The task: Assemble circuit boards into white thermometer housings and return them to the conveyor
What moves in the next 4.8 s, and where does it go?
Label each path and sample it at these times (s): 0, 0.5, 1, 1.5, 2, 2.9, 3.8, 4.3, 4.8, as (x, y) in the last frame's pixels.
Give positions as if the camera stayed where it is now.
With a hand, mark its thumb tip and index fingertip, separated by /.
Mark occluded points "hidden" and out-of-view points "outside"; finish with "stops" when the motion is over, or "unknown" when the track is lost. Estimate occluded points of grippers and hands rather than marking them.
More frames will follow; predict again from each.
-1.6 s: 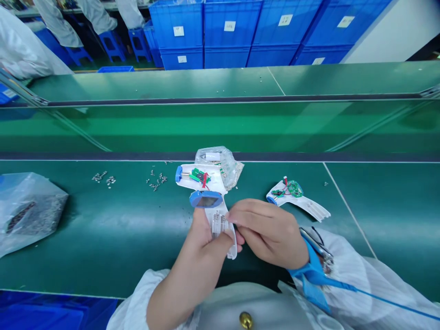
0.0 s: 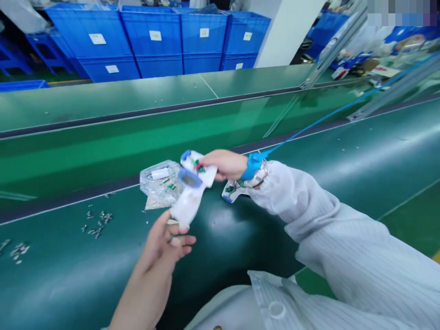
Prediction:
white thermometer housing with circuit board and blue display: (194, 183) (242, 126) stops
white thermometer housing with green circuit board: (234, 191) (234, 191) (235, 191) (123, 282) (103, 313) (143, 275) (148, 299) (135, 311) (145, 302)
left hand: (182, 232)/(175, 212) (195, 243)/(199, 236) (213, 242)/(214, 236) (104, 284)/(129, 225) (82, 283)/(128, 247) (88, 273)/(111, 267) (120, 319)/(120, 263) (107, 315)/(123, 269) (149, 291)/(128, 262)
right hand: (196, 159)/(205, 171) (244, 177)/(249, 171) (242, 207)/(245, 199) (164, 311)/(158, 271) (136, 309)/(159, 288) (169, 228)/(152, 216) (152, 249)/(141, 230) (144, 300)/(140, 305) (147, 273)/(158, 293)

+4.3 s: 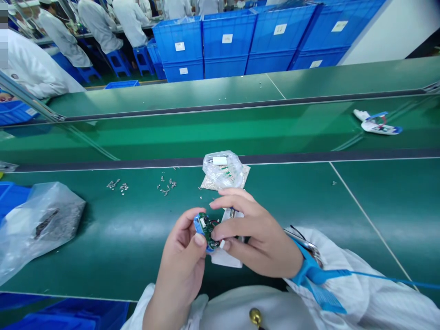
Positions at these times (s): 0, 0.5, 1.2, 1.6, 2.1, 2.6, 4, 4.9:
white thermometer housing with green circuit board: (221, 238) (227, 237) (232, 249) (228, 251) (267, 173) (304, 115) hidden hidden
left hand: (204, 231)/(204, 212) (219, 236)/(206, 210) (225, 250)/(222, 215) (228, 254)/(221, 216) (225, 244)/(211, 208) (161, 200)/(158, 197) (159, 206)/(166, 204) (179, 203)/(179, 190)
right hand: (220, 238)/(214, 241) (229, 219)/(234, 237) (234, 232)/(247, 254) (239, 237)/(260, 255) (284, 151)/(278, 155) (275, 181)/(275, 187) stops

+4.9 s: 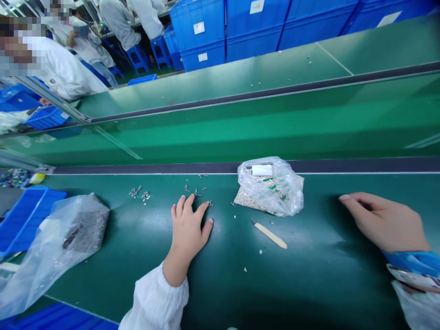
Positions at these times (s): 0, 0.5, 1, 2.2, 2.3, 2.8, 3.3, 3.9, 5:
left hand: (206, 217)/(205, 200) (211, 219)/(213, 214) (212, 216)/(208, 208) (210, 210)/(212, 213) (210, 210)/(213, 213) (210, 209)/(214, 213) (207, 214)/(212, 220) (208, 221)/(213, 229) (216, 219)/(216, 210)

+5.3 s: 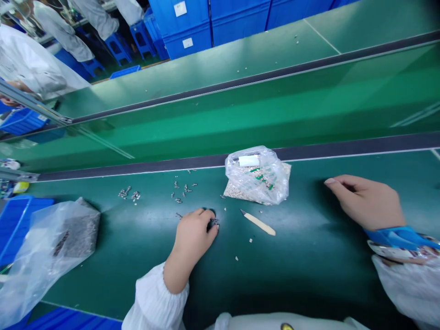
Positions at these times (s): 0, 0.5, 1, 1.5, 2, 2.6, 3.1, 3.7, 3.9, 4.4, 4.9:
left hand: (212, 223)/(215, 220) (183, 205)/(185, 196) (188, 205)/(189, 190) (187, 202)/(186, 192) (178, 203)/(179, 193) (171, 210)/(178, 204) (167, 207)/(173, 199) (173, 196)/(175, 187) (174, 196)/(174, 186) (176, 193)/(175, 181) (173, 186)/(171, 173)

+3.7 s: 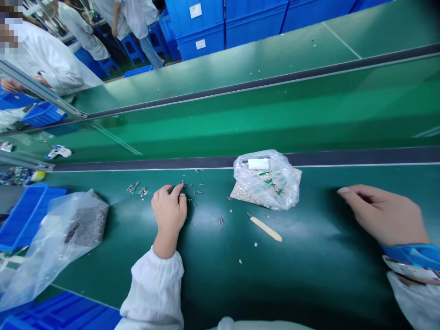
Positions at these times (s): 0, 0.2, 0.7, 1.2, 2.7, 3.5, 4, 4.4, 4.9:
small tangled metal springs: hidden hidden hidden hidden (192, 217) (266, 252) (307, 242) (307, 238) (311, 239)
left hand: (180, 193)/(182, 185) (180, 193)/(181, 184) (182, 191)/(183, 179) (180, 183)/(179, 171) (189, 216)/(187, 213) (250, 246)/(263, 254) (288, 240)/(310, 252) (278, 234)/(300, 240) (283, 237)/(303, 247)
right hand: (344, 193)/(341, 196) (343, 192)/(339, 195) (343, 192)/(339, 195) (342, 192)/(342, 196) (340, 191)/(339, 195) (271, 259)/(253, 228) (308, 239)/(311, 248) (309, 238)/(316, 252) (308, 237)/(313, 246)

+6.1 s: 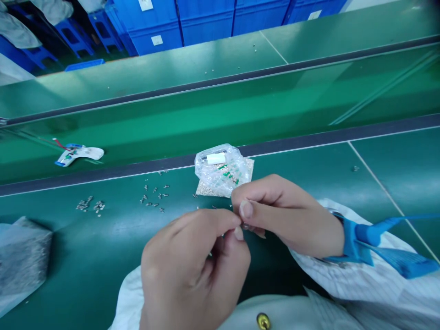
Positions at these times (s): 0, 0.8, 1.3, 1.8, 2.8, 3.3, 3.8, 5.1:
small tangled metal springs: (244, 225) (242, 221) (217, 222) (169, 232) (164, 227) (165, 227) (167, 227) (163, 227)
left hand: (224, 228)/(243, 234) (224, 222)/(244, 228) (203, 218)/(214, 221) (167, 238)/(172, 237) (162, 230)/(164, 227) stops
right hand: (232, 204)/(268, 227) (232, 202)/(257, 230) (225, 203)/(255, 224) (183, 207)/(194, 214) (195, 221)/(195, 221) (204, 214)/(202, 213) (202, 224)/(199, 227) (197, 181)/(188, 181)

